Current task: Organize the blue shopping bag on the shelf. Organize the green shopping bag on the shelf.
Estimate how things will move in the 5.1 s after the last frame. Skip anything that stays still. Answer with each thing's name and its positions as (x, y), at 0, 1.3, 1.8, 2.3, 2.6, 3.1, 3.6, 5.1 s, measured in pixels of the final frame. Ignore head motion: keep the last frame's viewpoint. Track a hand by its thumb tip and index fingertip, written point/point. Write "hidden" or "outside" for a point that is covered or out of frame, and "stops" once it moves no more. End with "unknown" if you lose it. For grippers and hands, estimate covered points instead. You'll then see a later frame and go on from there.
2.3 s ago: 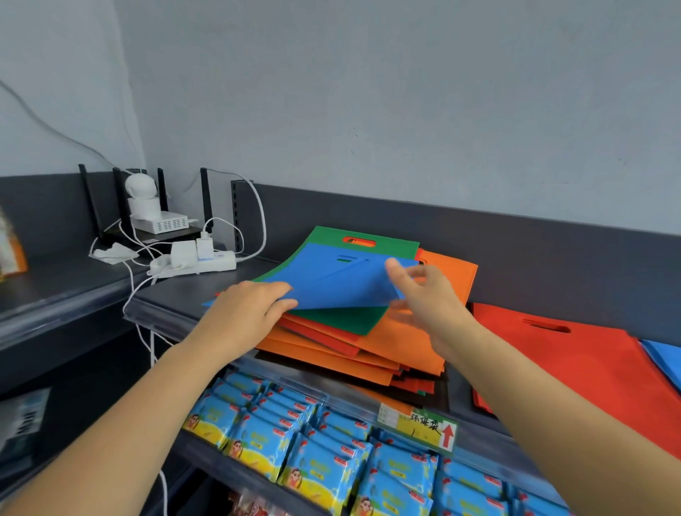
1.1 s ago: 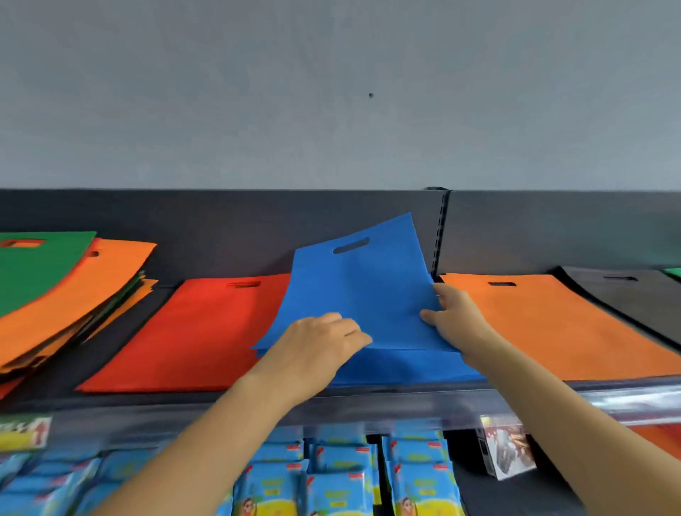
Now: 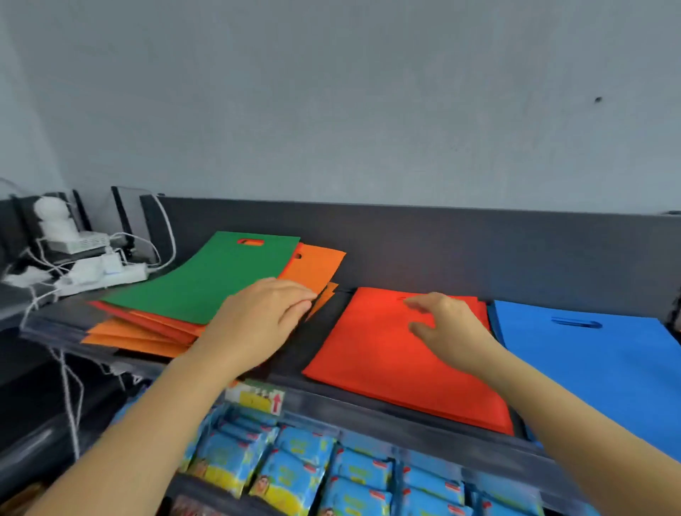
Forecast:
green shopping bag: (213, 277) (206, 265) (291, 283) (644, 355) outside outside outside hidden
left hand: (309, 301)/(316, 299) (172, 292)/(179, 302) (230, 306)/(253, 307) (504, 403)/(573, 417) outside outside outside outside
right hand: (409, 323)/(403, 297) (263, 252)/(277, 278) (353, 328)/(355, 302) outside outside outside outside outside

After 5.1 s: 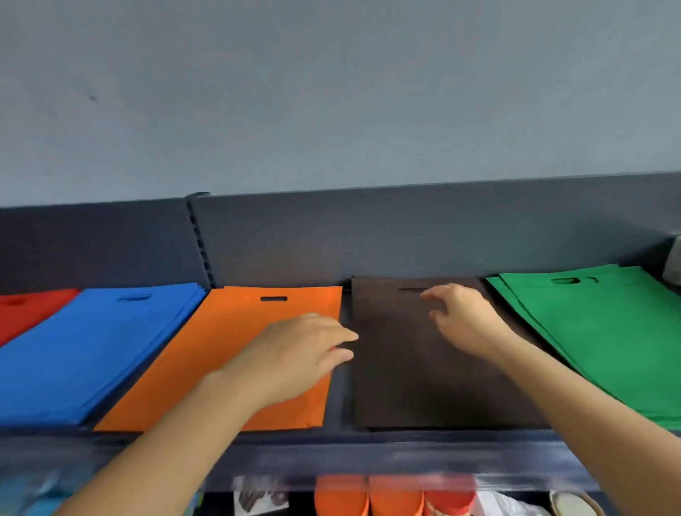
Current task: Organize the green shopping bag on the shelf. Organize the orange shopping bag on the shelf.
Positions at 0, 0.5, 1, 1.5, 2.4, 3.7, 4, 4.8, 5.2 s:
red shopping bag: outside outside outside outside outside (24, 336) stops
left hand: (354, 345)/(366, 328) outside outside outside outside outside outside outside outside
right hand: (434, 310)/(422, 289) (14, 364)/(22, 336) outside outside outside outside outside outside outside

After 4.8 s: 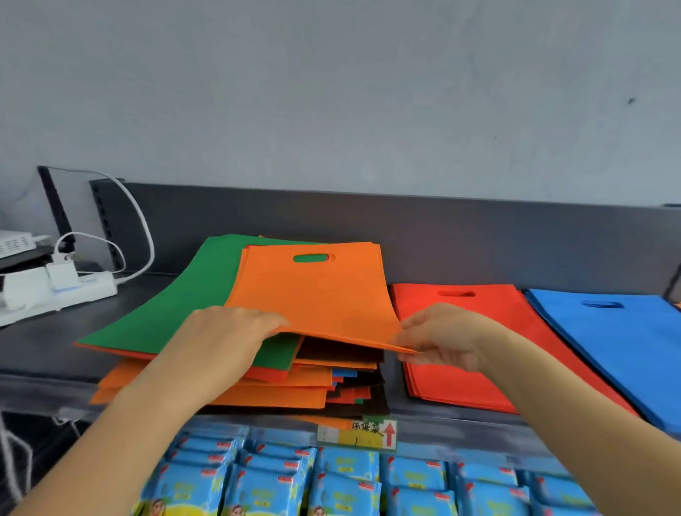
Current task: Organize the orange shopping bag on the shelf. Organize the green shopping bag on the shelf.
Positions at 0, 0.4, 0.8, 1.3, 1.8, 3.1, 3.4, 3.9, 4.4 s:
orange shopping bags: (317, 293) (432, 307) outside outside outside stops
green shopping bag: (186, 298) (186, 298) (186, 298) (186, 298) (186, 298) (186, 298) (186, 298) (186, 298) (238, 289)
left hand: (267, 315)/(301, 305) (364, 382)/(416, 369) outside outside outside outside/(421, 463) (265, 505)/(259, 435) (227, 360)/(211, 321) (212, 326)/(194, 341)
right hand: (390, 342)/(387, 342) (533, 351)/(528, 344) outside outside outside (491, 397)/(472, 380) (363, 386)/(350, 365) (271, 336)/(301, 342) (272, 313)/(305, 321)

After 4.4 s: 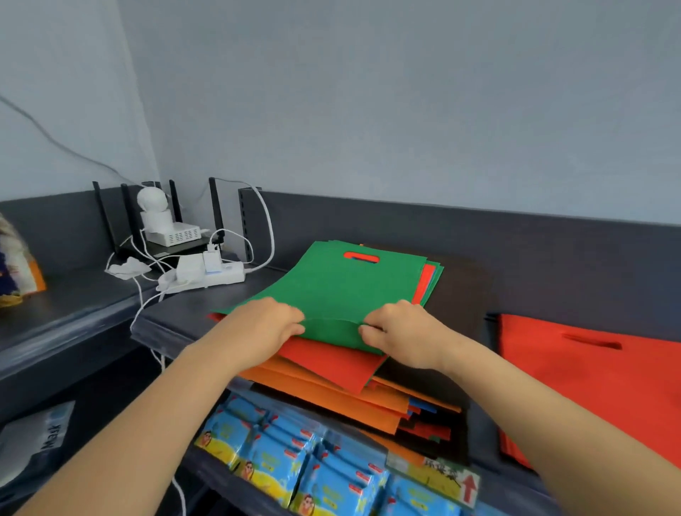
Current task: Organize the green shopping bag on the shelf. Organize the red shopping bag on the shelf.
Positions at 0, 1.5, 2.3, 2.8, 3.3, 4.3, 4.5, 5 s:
green shopping bag: (335, 293) outside hidden hidden hidden hidden hidden hidden
left hand: (303, 323)/(288, 334) outside unknown

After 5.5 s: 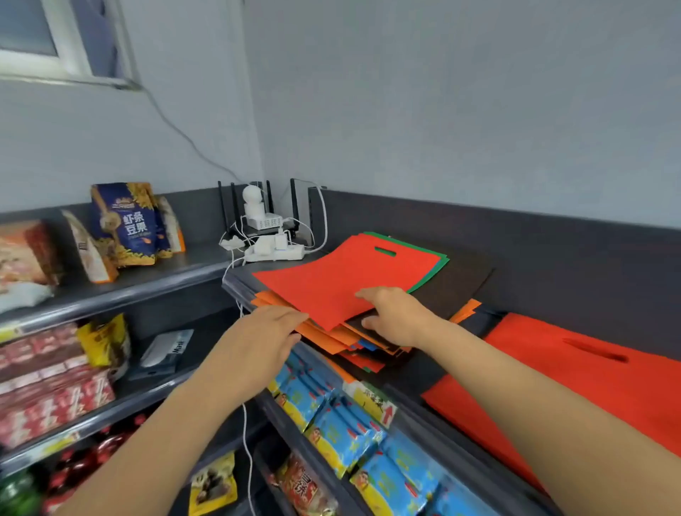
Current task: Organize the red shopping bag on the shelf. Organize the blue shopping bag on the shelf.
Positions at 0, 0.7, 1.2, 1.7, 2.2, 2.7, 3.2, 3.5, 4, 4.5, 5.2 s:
red shopping bags: (346, 277) (360, 280) (362, 278) (355, 268) (387, 281) (545, 340) (596, 406) stops
blue shopping bag: hidden hidden hidden (347, 279) (347, 279) (347, 279) (347, 279) (347, 279) (369, 278) (380, 282) (488, 313)
left hand: (302, 331)/(311, 304) (311, 300)/(306, 297) (305, 268)/(295, 276) (304, 283)/(310, 288) (312, 285)/(351, 282) (476, 362)/(519, 377) (535, 450)/(536, 431) (376, 292)/(388, 298) (304, 302)/(320, 286) (311, 276)/(290, 283) (368, 342)/(398, 337)
right hand: (363, 318)/(355, 287) (380, 277)/(378, 289) (318, 333)/(330, 306) (337, 275)/(343, 277) (391, 306)/(398, 305) (612, 410)/(662, 391) (623, 439)/(636, 395) (432, 321)/(440, 300) (331, 300)/(352, 317) (349, 275)/(360, 307) (507, 371)/(519, 360)

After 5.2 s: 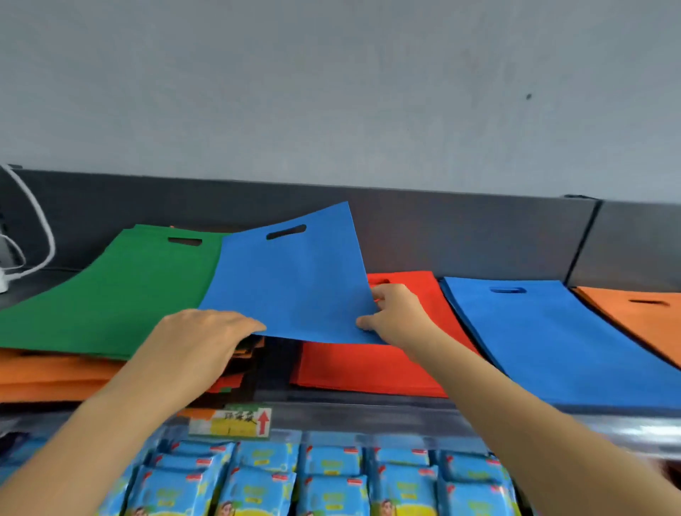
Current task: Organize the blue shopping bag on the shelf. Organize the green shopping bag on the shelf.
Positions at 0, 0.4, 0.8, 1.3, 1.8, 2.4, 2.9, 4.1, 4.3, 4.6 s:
blue shopping bag: (298, 282) (463, 297) (497, 314) stops
green shopping bags: (122, 293) (122, 293) (122, 293) (122, 293) (122, 293) (111, 278) (94, 292) (129, 293) (209, 288) (427, 296)
left hand: (215, 360)/(256, 337) (491, 374)/(523, 359) (642, 404)/(583, 373) (495, 353)/(463, 338) (139, 326)/(123, 300) (95, 356)/(120, 315) (91, 304)/(51, 330) (129, 334)/(123, 345) (164, 353)/(169, 344) (340, 357)/(368, 348)
right hand: (359, 322)/(361, 309) (608, 326)/(591, 301) (669, 363)/(632, 337) (532, 335)/(505, 315) (231, 336)/(232, 293) (161, 323)/(185, 337) (109, 308)/(153, 267) (208, 330)/(234, 308) (287, 321)/(278, 293) (517, 340)/(475, 292)

